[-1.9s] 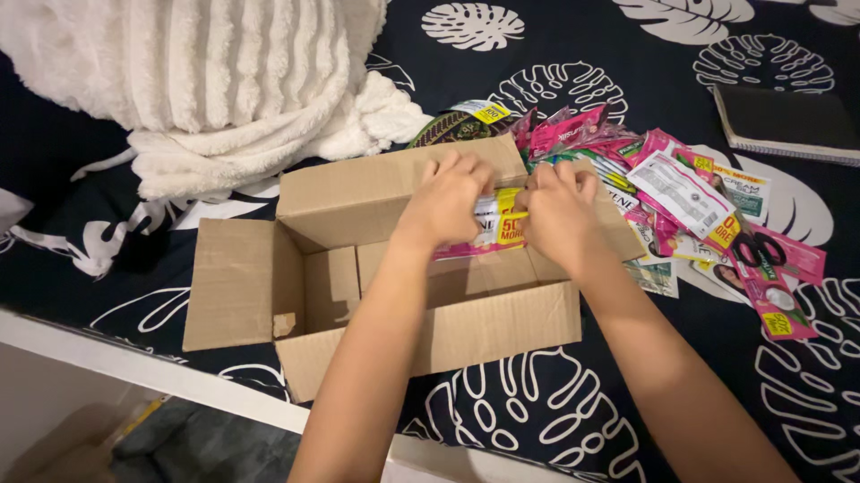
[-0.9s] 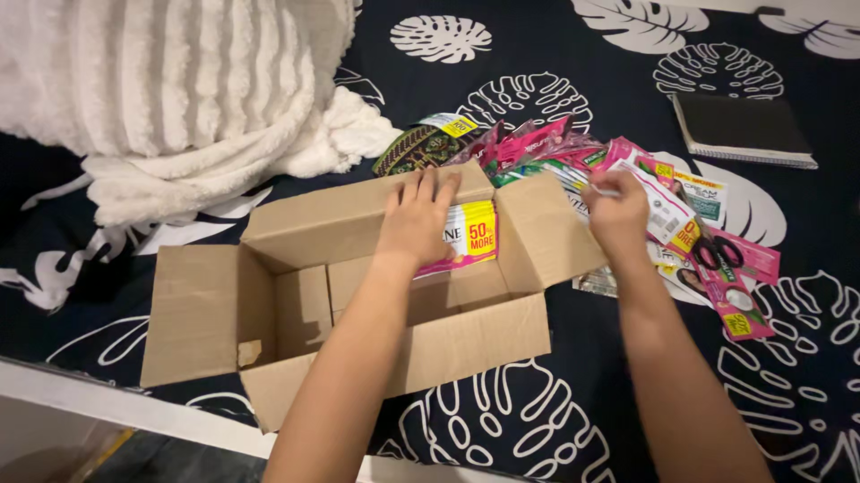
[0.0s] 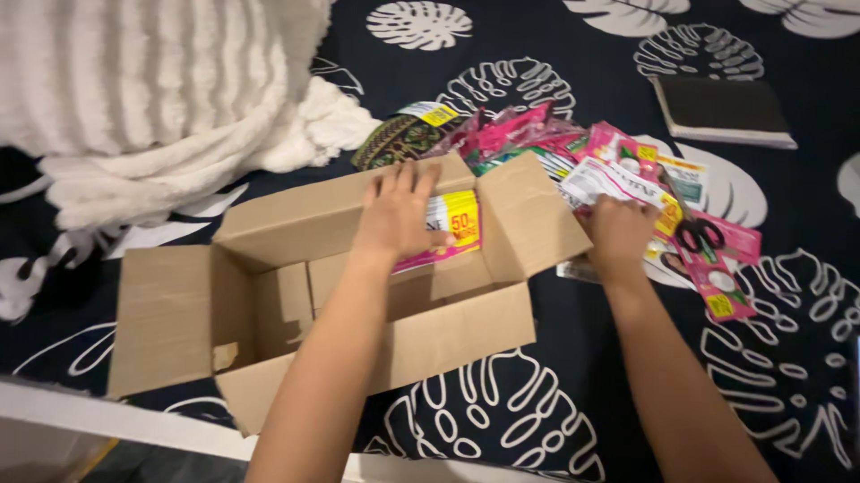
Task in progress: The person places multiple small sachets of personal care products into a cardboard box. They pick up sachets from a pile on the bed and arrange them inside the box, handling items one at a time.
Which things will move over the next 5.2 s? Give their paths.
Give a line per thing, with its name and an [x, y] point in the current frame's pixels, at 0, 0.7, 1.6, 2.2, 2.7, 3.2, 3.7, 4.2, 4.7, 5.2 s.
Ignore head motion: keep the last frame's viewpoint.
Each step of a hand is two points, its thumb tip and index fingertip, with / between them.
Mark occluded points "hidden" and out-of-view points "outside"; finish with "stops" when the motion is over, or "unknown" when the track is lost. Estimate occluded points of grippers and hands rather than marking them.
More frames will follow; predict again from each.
pink and white Pantene sachet: [611, 188] [637, 103] [461, 225] [431, 256] [436, 244] stops
pink and white Pantene sachet: hidden [645, 211] [645, 211] [645, 211] [645, 211] [645, 211] [625, 185] [625, 185] [626, 199] [484, 172]
left hand: [447, 246]/[435, 164] [466, 226]/[442, 167] [456, 225]/[464, 214] [412, 243]/[417, 237] [416, 251]/[442, 170] [442, 259]/[449, 166] [467, 238]/[449, 158] [464, 234]/[448, 162] [455, 210]/[441, 157] [409, 155]/[407, 146]
right hand: [580, 214]/[603, 214] [639, 124]/[633, 131] [523, 178]/[518, 143] [473, 238]/[467, 231] [487, 218]/[479, 207] [486, 195]/[499, 173] [612, 213]/[648, 176] [595, 224]/[649, 179] [626, 194]/[649, 178] [515, 164]/[511, 158]

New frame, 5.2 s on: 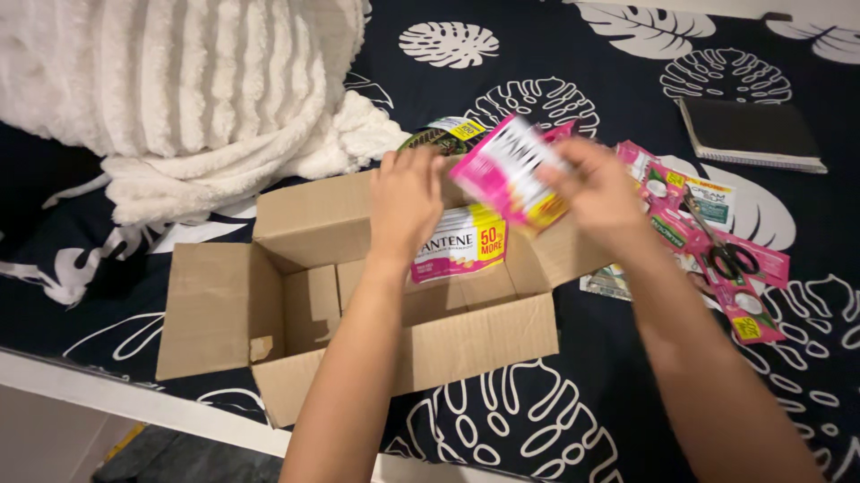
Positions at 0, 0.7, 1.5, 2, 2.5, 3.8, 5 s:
pink and white Pantene sachet: [515, 174] [456, 262] [473, 251] [475, 250] [475, 250] [475, 250] hidden
pink and white Pantene sachet: [596, 219] [596, 219] [596, 219] [596, 219] [595, 214] [463, 243] [475, 252]
left hand: [439, 162]/[437, 154] [426, 270]/[427, 251] [462, 265]/[470, 200] [475, 247]/[474, 193] [480, 240]/[479, 192] [449, 232]/[440, 221] [468, 284]/[474, 202]
right hand: [539, 173]/[534, 167] [483, 246]/[476, 245] [491, 247]/[486, 215] [609, 205]/[599, 198] [585, 225]/[600, 204] [477, 226]/[474, 221] [482, 249]/[490, 223]

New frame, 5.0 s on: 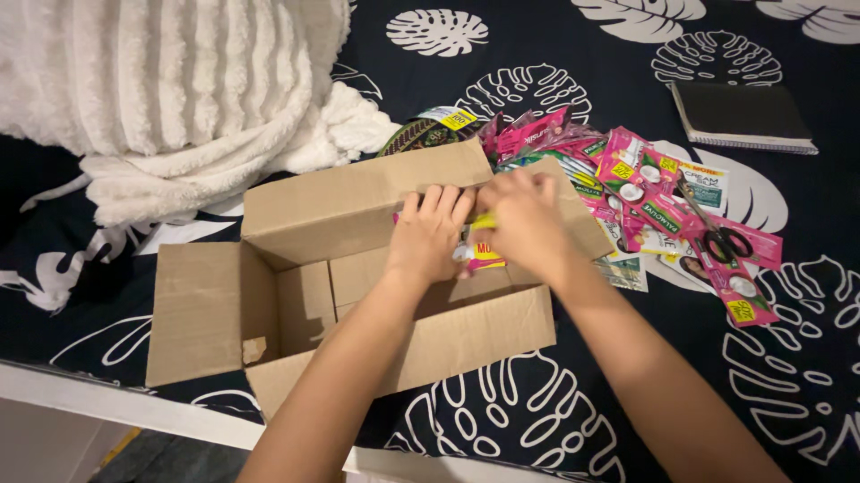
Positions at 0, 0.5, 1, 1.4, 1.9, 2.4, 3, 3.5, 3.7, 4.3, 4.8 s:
pink and white Pantene sachet: hidden hidden hidden hidden hidden hidden hidden [619, 178] [611, 159] [483, 199] [475, 198]
left hand: [462, 276]/[466, 193] [493, 238]/[486, 187] [491, 237]/[478, 198] [490, 237]/[478, 196] [489, 237]/[477, 194] [495, 214]/[478, 185] [484, 216]/[464, 191] [483, 213]/[468, 196] [485, 204]/[480, 199] [464, 191]/[469, 188] [464, 182]/[446, 146]
right hand: [477, 240]/[483, 213] [601, 203]/[613, 205] [610, 233]/[684, 219] [606, 241]/[675, 210] [625, 201]/[671, 178] [630, 160]/[639, 147] [551, 228]/[549, 212] [625, 168]/[649, 151] [615, 162]/[636, 157] [477, 264]/[464, 258] [496, 229]/[492, 198]

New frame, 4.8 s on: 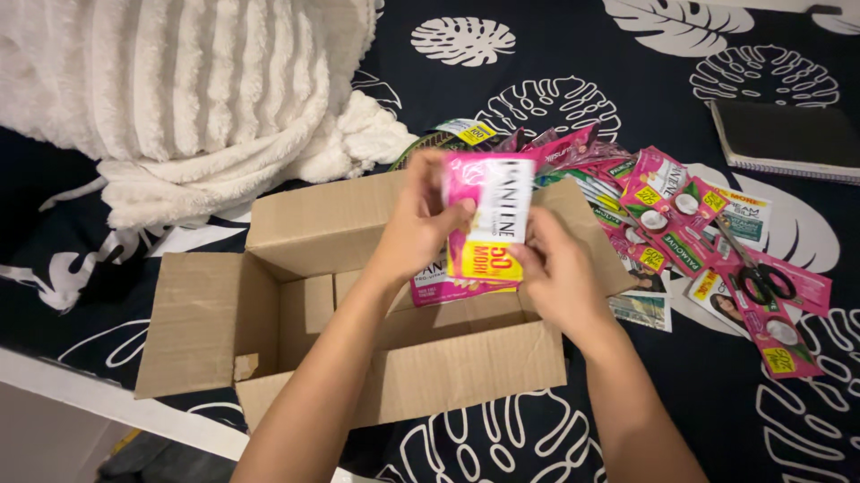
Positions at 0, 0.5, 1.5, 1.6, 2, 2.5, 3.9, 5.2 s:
pink and white Pantene sachet: [486, 217] [484, 276] [489, 263] [491, 262] [449, 270] stops
pink and white Pantene sachet: [661, 174] [661, 174] [661, 174] [661, 174] [661, 174] [652, 190] [502, 279] [458, 308]
left hand: [476, 200]/[458, 161] [473, 293]/[469, 262] [465, 278]/[515, 207] [461, 281]/[513, 207] [457, 302]/[508, 207] [481, 301]/[510, 200] [470, 240]/[476, 241] [428, 330]/[395, 292]
right hand: [509, 250]/[506, 217] [503, 265]/[491, 255] [632, 221]/[639, 217] [628, 222]/[637, 216] [599, 205]/[640, 187] [602, 215]/[684, 219] [497, 280]/[499, 269] [499, 289]/[495, 282]

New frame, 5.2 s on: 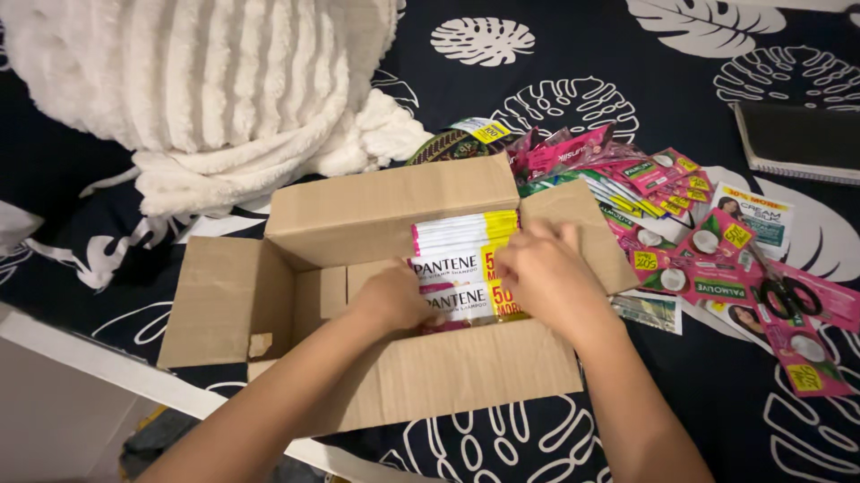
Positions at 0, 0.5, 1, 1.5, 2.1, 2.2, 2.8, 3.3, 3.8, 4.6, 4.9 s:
pink and white Pantene sachet: [466, 301] [459, 300] [462, 270] [458, 266] [474, 257] [480, 254] [493, 252] stops
green sachet: hidden hidden hidden hidden hidden hidden hidden hidden hidden [624, 165] [655, 126]
left hand: [437, 323]/[406, 285] [434, 304]/[426, 293] [431, 276]/[404, 246] [446, 288]/[411, 244] [460, 270]/[434, 190] [470, 265]/[474, 186] [478, 277]/[496, 186] [471, 275]/[498, 188] [489, 284]/[495, 186] [496, 279]/[496, 184] [512, 262]/[501, 177]
right hand: [508, 283]/[504, 276] [491, 321]/[496, 320] [497, 306]/[492, 299] [476, 301]/[486, 295] [479, 281]/[482, 281] [481, 282]/[483, 280] [665, 270]/[668, 255] [659, 291]/[668, 246] [611, 221]/[624, 202] [656, 188]/[665, 190] [714, 168]/[724, 166]

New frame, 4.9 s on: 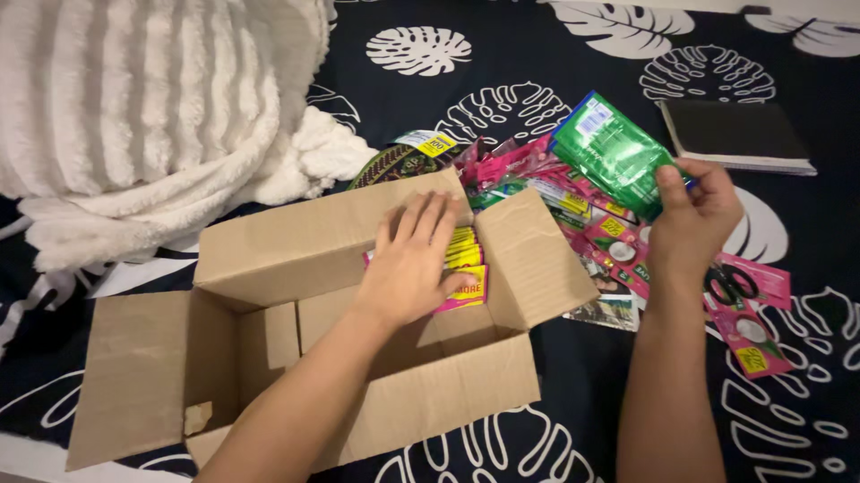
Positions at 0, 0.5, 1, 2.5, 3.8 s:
green sachet: [615, 154] [587, 274] stops
pink Palmolive coconut sachet: [598, 166] [598, 166] [598, 166] [521, 208] [442, 298]
left hand: [473, 284]/[452, 197] [475, 282]/[456, 200] [476, 275]/[454, 201] [472, 266]/[443, 185] [421, 311]/[460, 221]
right hand: [662, 170]/[671, 167] [595, 209]/[624, 185] [509, 187]/[508, 139] [568, 200]/[583, 187] [462, 288]/[459, 275]

